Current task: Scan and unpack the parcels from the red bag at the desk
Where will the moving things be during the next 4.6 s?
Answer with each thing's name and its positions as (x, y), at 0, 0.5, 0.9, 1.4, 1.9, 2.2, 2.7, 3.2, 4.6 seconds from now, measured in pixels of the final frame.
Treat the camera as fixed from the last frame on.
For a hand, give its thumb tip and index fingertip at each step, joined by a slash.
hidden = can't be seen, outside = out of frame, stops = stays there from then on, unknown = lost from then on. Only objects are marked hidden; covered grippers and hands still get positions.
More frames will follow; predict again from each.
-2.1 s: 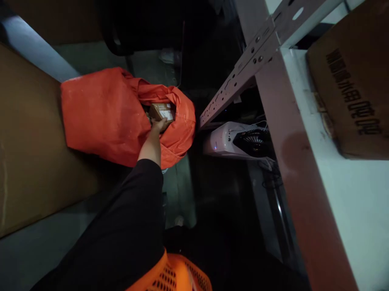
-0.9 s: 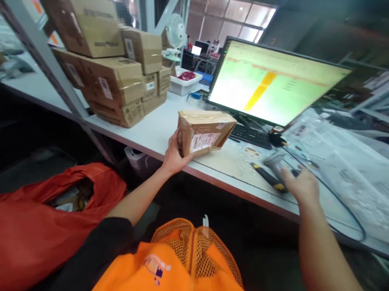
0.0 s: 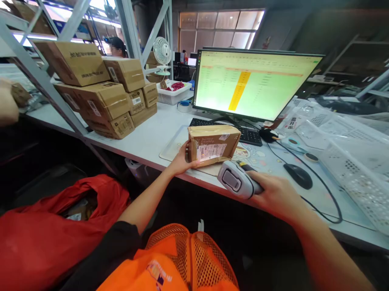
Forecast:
brown cardboard parcel with clear tape: (213, 145) (206, 145) (204, 145) (205, 145) (205, 142) (194, 138) (194, 145) (194, 145) (208, 157)
gray barcode scanner: (240, 182) (267, 157) (269, 161) (272, 166) stops
black and yellow utility knife: (246, 167) (246, 167) (246, 167) (246, 167) (252, 168) (242, 158) (213, 145) (210, 145) (260, 190)
left hand: (199, 163)/(190, 140) (192, 157)/(181, 136) (193, 158)/(181, 137) (192, 158)/(183, 138) (193, 152)/(179, 130) (189, 154)/(194, 123) (188, 159)/(192, 130) (188, 158)/(191, 131) (196, 169)/(196, 160)
right hand: (248, 189)/(244, 180) (266, 163)/(273, 163) (245, 143)/(245, 141) (235, 140)/(239, 139) (254, 173)/(253, 167) (248, 158)/(243, 145) (218, 156)/(214, 140) (216, 158)/(211, 140) (257, 181)/(249, 168)

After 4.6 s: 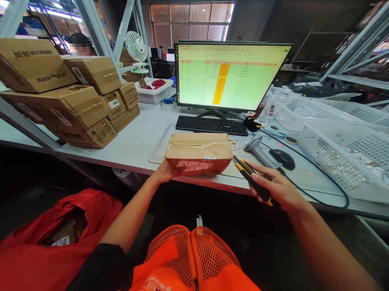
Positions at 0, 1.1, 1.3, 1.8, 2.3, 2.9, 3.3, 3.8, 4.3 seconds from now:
brown cardboard parcel with clear tape: (199, 154) (200, 153) (201, 153) (199, 157) (197, 152) (194, 150) (193, 156) (195, 157) (187, 161)
black and yellow utility knife: (252, 180) (281, 155) (264, 150) (206, 144) (269, 157) (240, 167) stops
left hand: (188, 168)/(187, 158) (183, 167)/(184, 154) (183, 167)/(184, 149) (182, 171)/(176, 136) (176, 168)/(172, 141) (173, 158)/(169, 132) (197, 151)/(196, 139) (200, 153)/(205, 146) (205, 187)/(205, 170)
right hand: (248, 171)/(240, 159) (272, 139)/(280, 144) (260, 148)/(262, 144) (212, 146)/(199, 136) (271, 158)/(266, 159) (224, 132)/(217, 128) (203, 142)/(200, 141) (205, 141)/(201, 142) (197, 145)/(193, 135)

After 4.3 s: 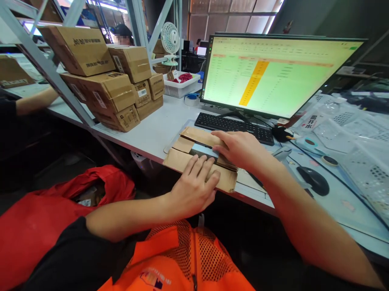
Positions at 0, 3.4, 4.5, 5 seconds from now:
gray barcode scanner: (284, 157) (284, 157) (263, 162) (284, 160)
white product box: (205, 151) (201, 136) (210, 135) (206, 135)
left hand: (215, 189)/(218, 172) (201, 157)/(192, 144) (206, 147)/(197, 140) (200, 153)/(190, 142)
right hand: (215, 146)/(212, 134) outside (263, 170)/(264, 166) (285, 149)/(292, 149)

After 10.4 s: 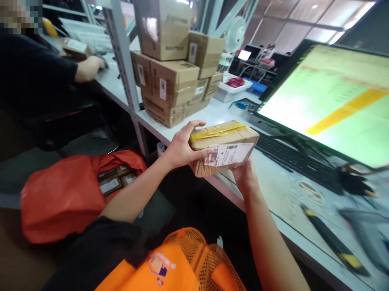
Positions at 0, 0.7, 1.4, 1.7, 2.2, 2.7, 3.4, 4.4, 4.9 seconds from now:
gray barcode scanner: (367, 234) outside outside outside outside outside stops
black and yellow utility knife: (333, 240) (333, 240) (333, 240) (333, 240) (333, 240) (333, 240) (333, 240) (362, 238) outside
brown cardboard parcel with yellow tape: (224, 147) (291, 184) (299, 189) (292, 187) (271, 177) (272, 178) (273, 178) (285, 187) (302, 184)
left hand: (214, 154)/(205, 126) (281, 179)/(264, 162) (281, 189)/(271, 166) (290, 208)/(269, 164) (252, 169)/(245, 155) (251, 168)/(244, 159) (250, 168)/(245, 160) (261, 189)/(269, 178) (304, 182)/(309, 170)
right hand: (248, 157)/(234, 144) (367, 240)/(380, 242) outside/(352, 263) (364, 236)/(371, 237) (364, 204)/(364, 195) (309, 178)/(314, 177) (306, 184)/(314, 183) (374, 239)/(343, 208) (385, 237)/(368, 199)

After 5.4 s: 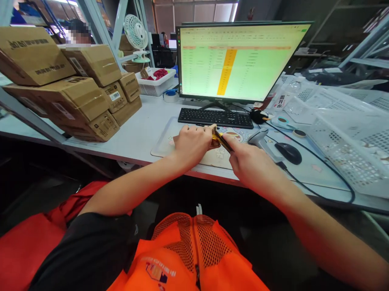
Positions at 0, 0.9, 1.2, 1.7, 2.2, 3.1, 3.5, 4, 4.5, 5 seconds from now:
black and yellow utility knife: (224, 142) (230, 155) (219, 144) (222, 154) (190, 133) (230, 123) (236, 147) (207, 130) (229, 145) hidden
brown cardboard parcel with yellow tape: (204, 137) (172, 137) (179, 141) (182, 142) (182, 136) (180, 138) (179, 142) stops
left hand: (215, 137)/(205, 136) (166, 149)/(147, 119) (169, 154)/(157, 139) (171, 151)/(160, 138) (172, 149)/(163, 134) (173, 150)/(162, 136) (171, 129)/(166, 117) (177, 120)/(177, 131) (180, 117)/(176, 129) (180, 117)/(174, 128)
right hand: (232, 154)/(221, 136) (221, 152)/(224, 138) (212, 146)/(211, 130) (217, 159)/(213, 144) (204, 136)/(189, 129) (232, 129)/(229, 123) (234, 148)/(235, 141) (205, 132)/(202, 126) (228, 145)/(228, 139) (188, 140)/(187, 130)

